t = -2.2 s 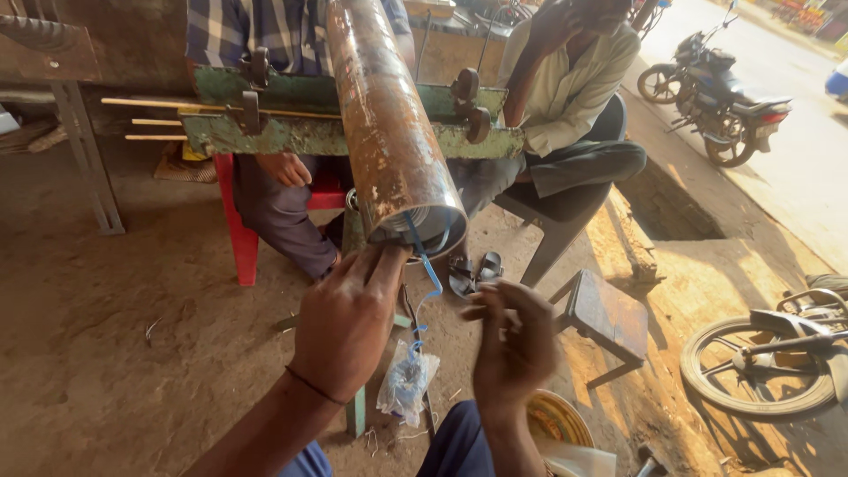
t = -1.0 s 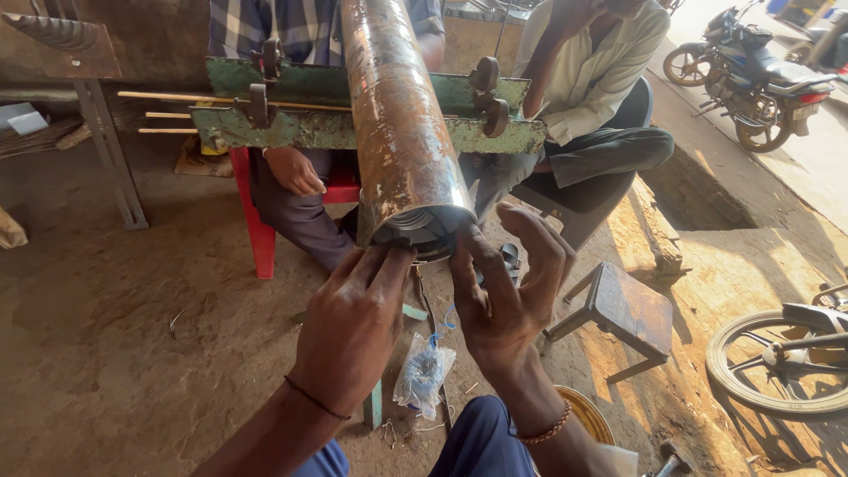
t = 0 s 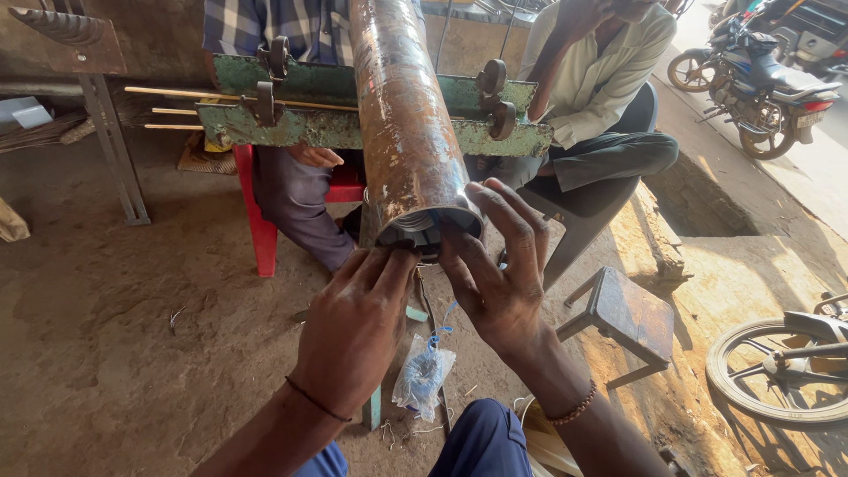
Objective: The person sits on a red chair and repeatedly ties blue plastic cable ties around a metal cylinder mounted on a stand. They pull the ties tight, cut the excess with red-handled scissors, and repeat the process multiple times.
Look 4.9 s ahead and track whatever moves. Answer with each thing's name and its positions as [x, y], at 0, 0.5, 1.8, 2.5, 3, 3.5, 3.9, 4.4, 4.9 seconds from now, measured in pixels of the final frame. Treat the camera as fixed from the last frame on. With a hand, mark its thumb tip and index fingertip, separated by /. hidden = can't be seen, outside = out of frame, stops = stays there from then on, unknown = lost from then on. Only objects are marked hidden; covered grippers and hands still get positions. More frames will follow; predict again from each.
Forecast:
blue plastic tie strip: [435, 233] [436, 239] [441, 254] [439, 249] [421, 242] [437, 238] [453, 272] stops
left hand: [407, 284]/[408, 247] [410, 285]/[410, 248] [404, 379]/[400, 340] [399, 267]/[398, 245] [383, 264]/[386, 242] [411, 274]/[417, 249] [414, 279]/[423, 244] [415, 279]/[420, 245] [422, 280]/[425, 248]
right hand: [441, 244]/[445, 220] [445, 258]/[447, 235] [462, 272]/[488, 237] [477, 261]/[488, 245] [450, 251]/[464, 239] [445, 241]/[455, 222] [449, 247]/[455, 223] [448, 249]/[442, 187] [435, 244]/[435, 205]

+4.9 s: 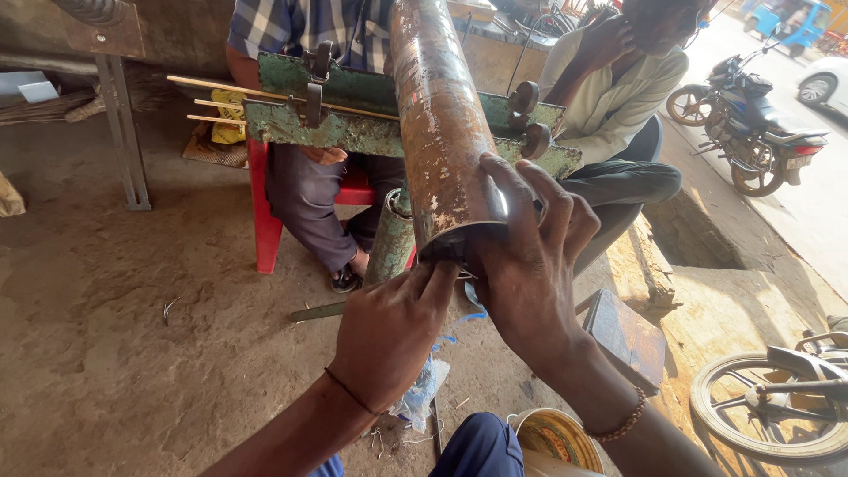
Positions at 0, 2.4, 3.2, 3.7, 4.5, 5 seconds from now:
rusty metal cylinder: [443, 133] [461, 197] stops
blue plastic tie strip: [470, 289] [433, 260] [421, 268] hidden hidden [458, 244]
right hand: [457, 256]/[460, 217] [452, 353]/[420, 346] [415, 284]/[435, 236] outside outside outside

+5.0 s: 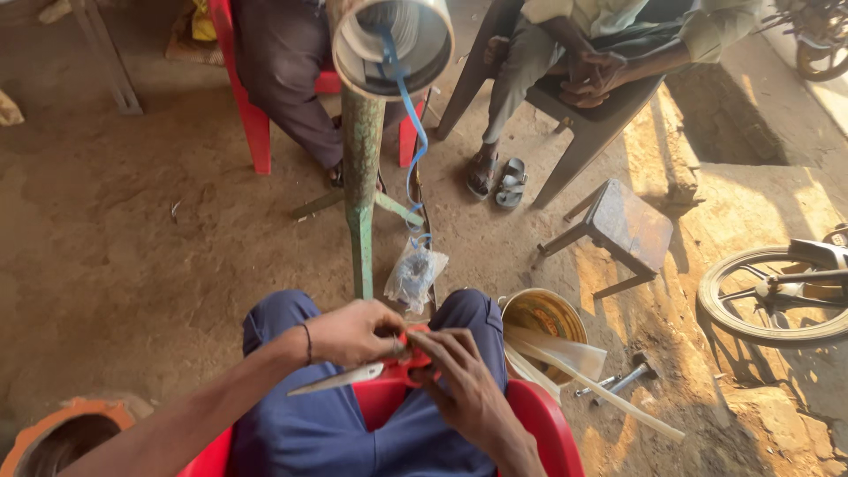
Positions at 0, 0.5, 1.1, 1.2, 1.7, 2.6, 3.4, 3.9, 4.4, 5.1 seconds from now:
red-handled scissors: [391, 364] [494, 296] [408, 247] [404, 228] [400, 198] [396, 305] hidden hidden hidden hidden
left hand: [407, 350]/[409, 348] [402, 166]/[402, 141] [417, 164]/[420, 156] [414, 165]/[423, 156] [412, 164]/[420, 152] [374, 223]/[405, 207] unknown
right hand: [417, 377]/[412, 331] [465, 330]/[459, 294] [435, 269]/[365, 262] [431, 255]/[362, 245] [423, 221]/[360, 216] [381, 339]/[381, 289] [423, 353]/[429, 323] [442, 360]/[438, 342] [453, 224]/[462, 200] [380, 95]/[381, 79]

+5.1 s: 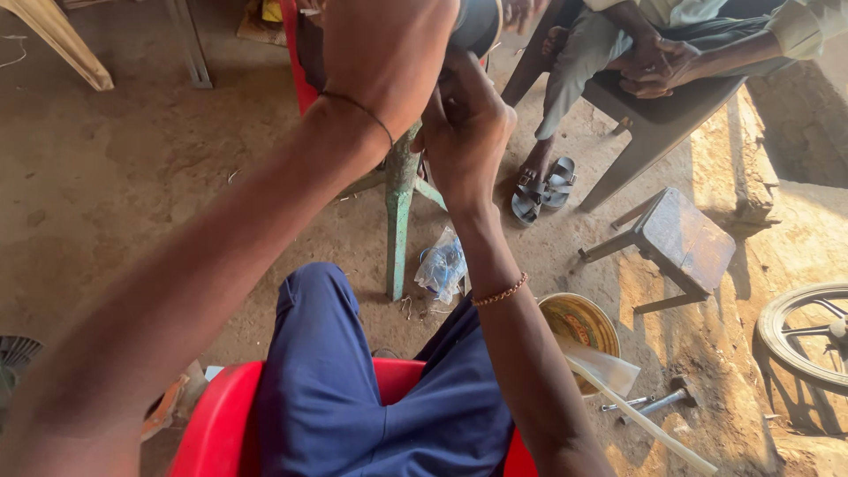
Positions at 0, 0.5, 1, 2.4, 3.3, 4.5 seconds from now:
blue plastic tie strip: hidden hidden hidden [427, 58] [449, 65] [445, 49]
left hand: [426, 23]/[414, 27] [432, 2]/[413, 32] unknown
right hand: [426, 75]/[429, 60] [421, 79]/[428, 89] [430, 84]/[434, 74] [434, 90]/[433, 86] [446, 84]/[439, 75] [445, 67]/[438, 66]

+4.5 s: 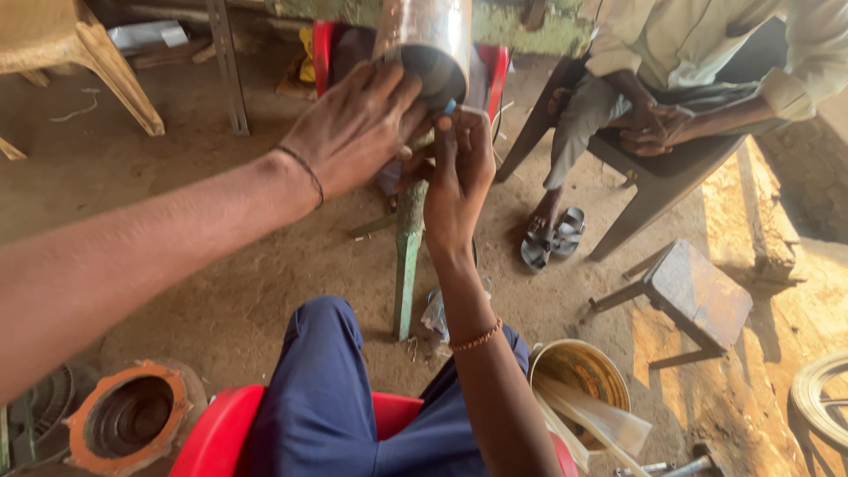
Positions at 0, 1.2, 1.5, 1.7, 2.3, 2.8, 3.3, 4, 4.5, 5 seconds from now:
blue plastic tie strip: [448, 107] [452, 148] [457, 144] [449, 137] [425, 97] [420, 107] [445, 117] [454, 115] [460, 113] [431, 97]
left hand: [387, 118]/[403, 91] [417, 131]/[418, 123] [424, 135]/[429, 113] [431, 134]/[436, 117] [419, 129]/[421, 116] [409, 138]/[424, 123] [431, 123]/[436, 117] [419, 142]/[429, 120] [449, 155]/[449, 122] [422, 139]/[421, 108]
right hand: [446, 121]/[441, 121] [453, 155]/[447, 159] [473, 157]/[464, 154] [464, 151]/[458, 144] [432, 109]/[432, 92] [437, 99]/[430, 88] [454, 151]/[463, 117] [451, 110]/[445, 99] [488, 113]/[480, 87] [442, 132]/[440, 111]

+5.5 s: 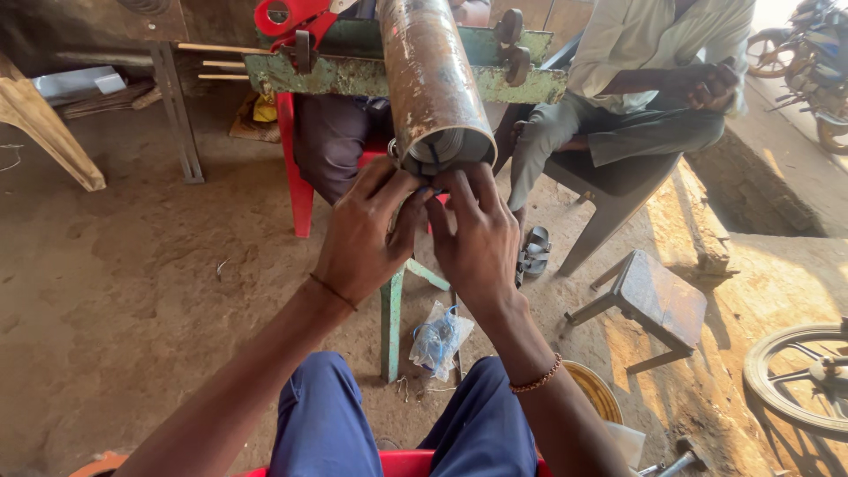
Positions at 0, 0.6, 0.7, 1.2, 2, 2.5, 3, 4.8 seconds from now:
rusty metal cylinder: [435, 82] [435, 82] [435, 82] [423, 81] [452, 146] [461, 135] [474, 123] hidden
green metal stand cradle with rollers: [380, 61] [380, 61] [380, 61] [369, 65] hidden hidden [364, 90] [319, 85]
long blue plastic strip: [441, 334] [441, 334] [441, 334] [441, 334] [441, 334] [441, 334] [441, 334] [459, 221]
left hand: [416, 200]/[416, 188] [431, 189]/[429, 189] [430, 194]/[428, 193] [431, 222]/[428, 217] [443, 193]/[431, 198] [454, 186]/[445, 200] [478, 184]/[467, 198] unknown
right hand: [433, 198]/[438, 180] [465, 183]/[460, 171] [476, 175]/[468, 166] [476, 169]/[478, 163] [456, 174]/[451, 167] [479, 165]/[492, 159] [503, 161]/[519, 144] [449, 216]/[450, 226]

